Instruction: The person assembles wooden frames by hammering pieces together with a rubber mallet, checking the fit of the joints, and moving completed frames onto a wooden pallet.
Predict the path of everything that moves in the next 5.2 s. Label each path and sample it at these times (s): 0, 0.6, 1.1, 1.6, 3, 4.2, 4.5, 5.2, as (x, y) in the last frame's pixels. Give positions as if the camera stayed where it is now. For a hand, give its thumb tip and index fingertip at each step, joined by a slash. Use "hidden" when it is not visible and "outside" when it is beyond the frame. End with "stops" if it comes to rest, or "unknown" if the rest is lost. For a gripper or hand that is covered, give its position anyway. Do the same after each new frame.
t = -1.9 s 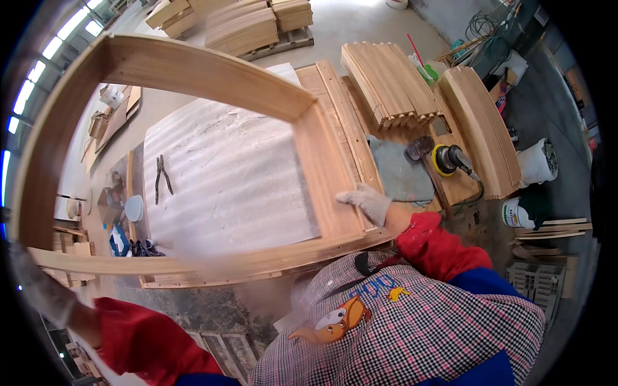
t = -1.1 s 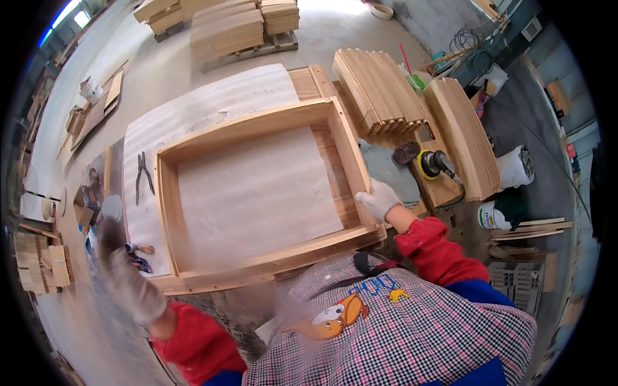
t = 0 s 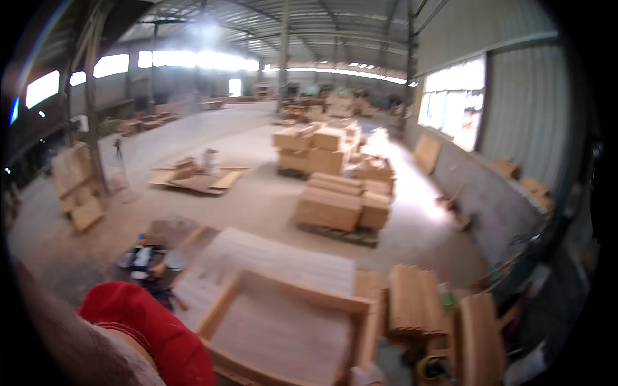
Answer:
rectangular wooden frame: (288, 333) (280, 336) (297, 334) (319, 331) (277, 340) (305, 278) (292, 326) (315, 339)
left hand: (248, 337)/(247, 311) (223, 350)/(213, 316) (259, 361)/(249, 323) (318, 358)/(306, 313) outside (317, 313)/(315, 326) (286, 376)/(278, 373) outside/(295, 383)
right hand: (353, 367)/(360, 370) (345, 368)/(357, 365) (347, 370)/(356, 369) (352, 368)/(357, 366) (354, 347)/(359, 340) outside/(352, 382) outside outside

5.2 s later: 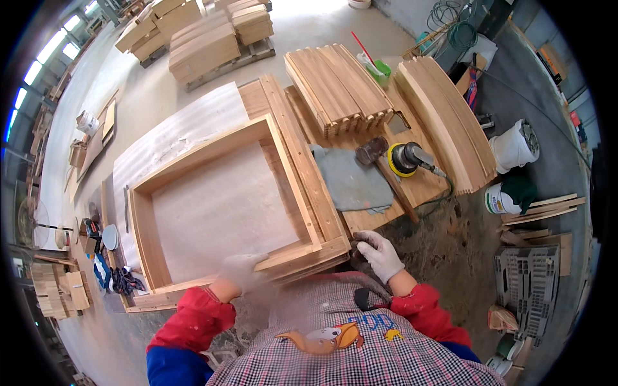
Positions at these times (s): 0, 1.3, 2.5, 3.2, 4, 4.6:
rectangular wooden frame: (224, 207) (208, 220) (174, 212) (182, 198) stops
wooden-handled scraper: (138, 268) (138, 268) hidden hidden hidden (272, 234)
left hand: (266, 272)/(265, 256) (163, 261)/(146, 255) (168, 264)/(168, 260) (130, 304)/(125, 296) (245, 272)/(250, 263) (226, 258)/(235, 244)
right hand: (360, 243)/(355, 236) (308, 183)/(311, 171) (319, 168)/(332, 151) (288, 256)/(286, 242) (280, 280)/(261, 270) (276, 250)/(264, 249)

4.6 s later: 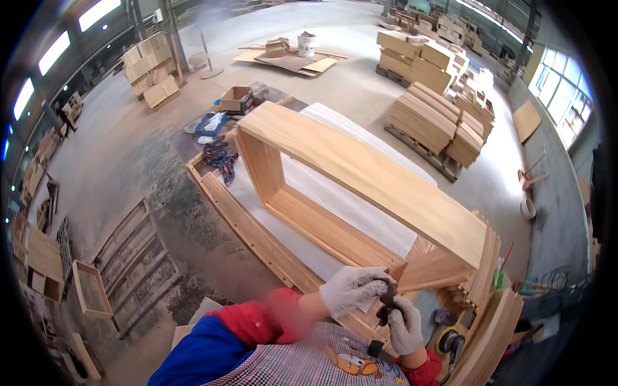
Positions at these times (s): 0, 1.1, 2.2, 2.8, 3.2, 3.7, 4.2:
rectangular wooden frame: (352, 198) (376, 201) (349, 202) (349, 232) (352, 216) (347, 217) (353, 222)
wooden-handled scraper: (388, 297) hidden (298, 213) (410, 304) (410, 299) (410, 292) (409, 285)
left hand: (379, 284)/(388, 283) (266, 158)/(264, 125) (242, 123)/(265, 113) (248, 158)/(262, 155) (261, 161)/(267, 157) (256, 148)/(256, 145) (249, 153)/(254, 154)
right hand: (392, 310)/(383, 301) (278, 165)/(273, 143) (343, 282)/(349, 276) (421, 311)/(421, 311) (467, 283)/(466, 279) (473, 275)/(471, 273) (429, 292)/(425, 292)

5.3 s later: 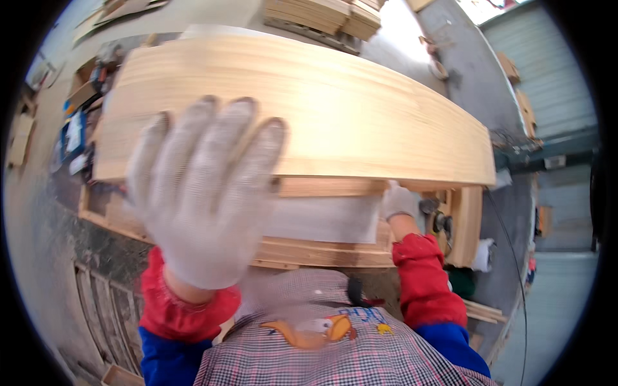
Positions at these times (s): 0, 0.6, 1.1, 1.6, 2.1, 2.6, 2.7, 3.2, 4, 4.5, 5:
rectangular wooden frame: (304, 130) (305, 152) stops
wooden-handled scraper: hidden (376, 221) (377, 237) (384, 228) hidden hidden hidden (377, 224) (371, 217) hidden hidden
dark patterned rag: (97, 168) (97, 168) (203, 270) (337, 215) (330, 235) (343, 236) (341, 237) (338, 229) (342, 220) (355, 205) (269, 209)
left hand: (274, 171)/(268, 122) (125, 179)/(116, 173) (167, 237)/(184, 231) (328, 178)/(324, 165) (316, 183)/(317, 169) (315, 185)/(316, 171) (313, 184)/(314, 171) (312, 184)/(310, 173) (315, 183)/(310, 173) (307, 214)/(317, 201) (260, 205)/(253, 188)
right hand: (390, 190)/(392, 184) (375, 229)/(378, 217) (381, 250)/(379, 242) (386, 250)/(392, 234) (370, 211)/(374, 200) (364, 206)/(366, 198) (367, 208)/(369, 199) (381, 231)/(382, 220) (376, 216)/(376, 208) (378, 198)/(379, 189) (283, 234)/(275, 222)

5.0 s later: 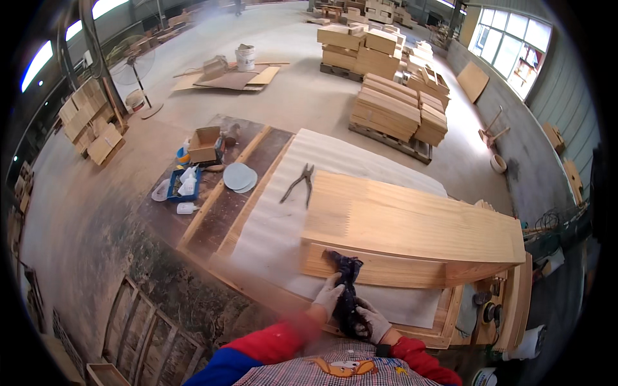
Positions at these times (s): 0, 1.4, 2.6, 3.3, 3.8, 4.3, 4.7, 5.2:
rectangular wooden frame: (406, 232) (416, 245) (413, 263) (396, 271) (411, 278) (413, 277) (410, 272) (380, 267)
dark patterned rag: (348, 292) (224, 205) stops
left hand: (342, 287)/(338, 274) (316, 196)/(313, 163) (294, 226)/(308, 229) (285, 240)/(289, 243) (383, 307)/(385, 286) (400, 331)/(400, 322) (402, 330)/(402, 322) (423, 322)/(420, 310)
right hand: (359, 311)/(352, 302) (424, 307)/(420, 303) (473, 302)/(463, 294) (449, 312)/(454, 304) (471, 318)/(468, 313) (463, 345)/(459, 342) (457, 325)/(451, 321) (445, 295)/(448, 288)

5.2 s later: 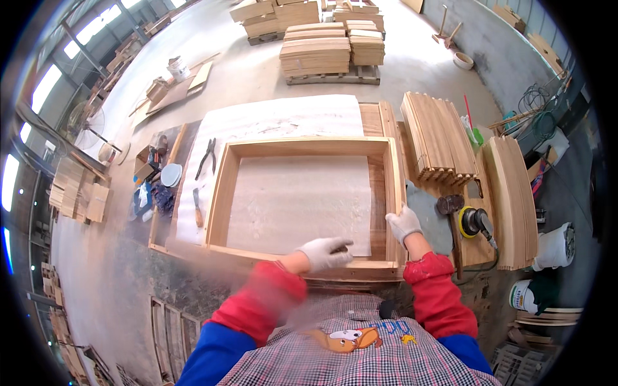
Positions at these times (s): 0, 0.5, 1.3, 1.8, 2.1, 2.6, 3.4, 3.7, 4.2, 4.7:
rectangular wooden frame: (304, 203) (298, 204) (302, 173) (322, 192) (318, 198) (321, 187) (317, 201) (318, 202) (305, 200) (296, 199)
left hand: (346, 253)/(347, 238) (248, 140)/(265, 123) (299, 235)/(295, 243) (330, 250)/(327, 245) (312, 258)/(315, 248) (302, 249)/(305, 242) (326, 268)/(326, 257) (325, 266)/(325, 257) (331, 266)/(329, 256) (329, 275)/(332, 262)
right hand: (389, 214)/(396, 204) (394, 262)/(406, 243) (381, 285)/(380, 276) (388, 290)/(386, 283) (446, 304)/(445, 298) (465, 351)/(466, 348) (463, 261)/(462, 255) (429, 233)/(426, 227) (384, 224)/(392, 216) (394, 253)/(398, 239)

